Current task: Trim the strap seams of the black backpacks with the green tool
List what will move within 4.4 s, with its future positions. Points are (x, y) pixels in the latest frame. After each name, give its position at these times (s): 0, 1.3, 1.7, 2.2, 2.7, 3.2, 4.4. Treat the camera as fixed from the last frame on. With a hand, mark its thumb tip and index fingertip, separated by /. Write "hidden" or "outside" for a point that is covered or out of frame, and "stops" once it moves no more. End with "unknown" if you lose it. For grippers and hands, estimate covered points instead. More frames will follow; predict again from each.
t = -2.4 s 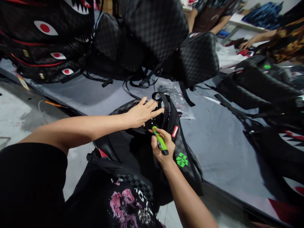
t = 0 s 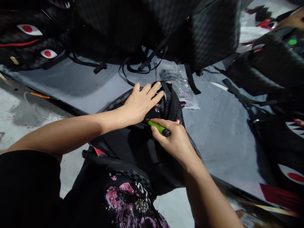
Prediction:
green pen-shaped trimming tool: (159, 128) (160, 127) (158, 128) (157, 128) (157, 127) (156, 126) (149, 137)
black backpack with green stickers: (147, 142) (149, 141) (149, 141) (148, 141) (148, 141) (148, 141) (151, 149)
right hand: (153, 127)/(149, 122) (153, 125)/(149, 121) (153, 125)/(149, 121) (152, 124)/(148, 120) (151, 124)/(148, 120) (152, 124)/(148, 120) (144, 135)/(140, 132)

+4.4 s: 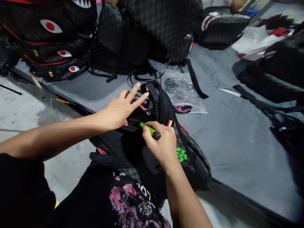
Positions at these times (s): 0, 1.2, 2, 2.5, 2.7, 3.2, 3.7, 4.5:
green pen-shaped trimming tool: (150, 130) (127, 128) (127, 127) (128, 126) (128, 126) (127, 125) (127, 125) (131, 124)
black backpack with green stickers: (152, 142) (148, 146) (147, 144) (148, 142) (148, 142) (145, 141) stops
left hand: (125, 122)/(148, 94) (114, 122)/(131, 98) (112, 118)/(131, 98) (113, 117)/(132, 98) (114, 117)/(132, 97) (115, 118)/(131, 96) (117, 119)/(132, 96) (116, 115)/(123, 91)
right hand: (145, 128)/(142, 127) (122, 128)/(121, 123) (122, 128)/(121, 122) (123, 126)/(122, 121) (123, 126)/(122, 121) (123, 127)/(121, 121) (123, 126)/(121, 120) (127, 126)/(125, 120)

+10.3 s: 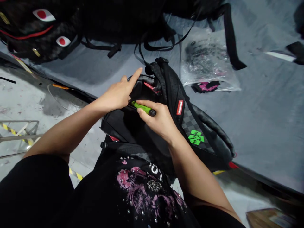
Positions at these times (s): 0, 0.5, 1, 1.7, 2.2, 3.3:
black backpack with green stickers: (164, 124) (163, 122) (165, 122) (165, 133) (168, 130) (170, 136)
left hand: (129, 98)/(140, 69) (129, 97)/(140, 69) (128, 97)/(139, 69) (127, 96)/(136, 70) (128, 96)/(136, 70) (147, 115)/(152, 115)
right hand: (138, 109)/(133, 103) (137, 109)/(132, 103) (137, 109)/(132, 102) (206, 87)/(210, 86) (199, 90)/(202, 89) (185, 118)/(168, 118)

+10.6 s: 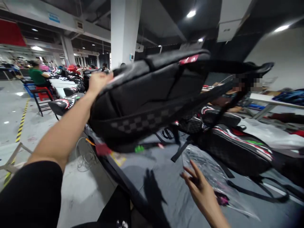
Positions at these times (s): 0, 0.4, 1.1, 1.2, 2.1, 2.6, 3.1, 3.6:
green pen-shaped trimming tool: hidden hidden (188, 203) (184, 199) (196, 217) (200, 205) (194, 195) (194, 192)
black shark-face backpack with green stickers: (150, 98) (151, 127) (154, 185) (146, 180) (133, 178) (137, 168) (138, 165) (139, 165)
right hand: (185, 174)/(190, 162) (198, 195)/(196, 187) (175, 196)/(178, 186) (179, 202)/(183, 194) (189, 209)/(190, 206) (194, 194)/(191, 191) (182, 182)/(181, 188) (182, 181)/(180, 187)

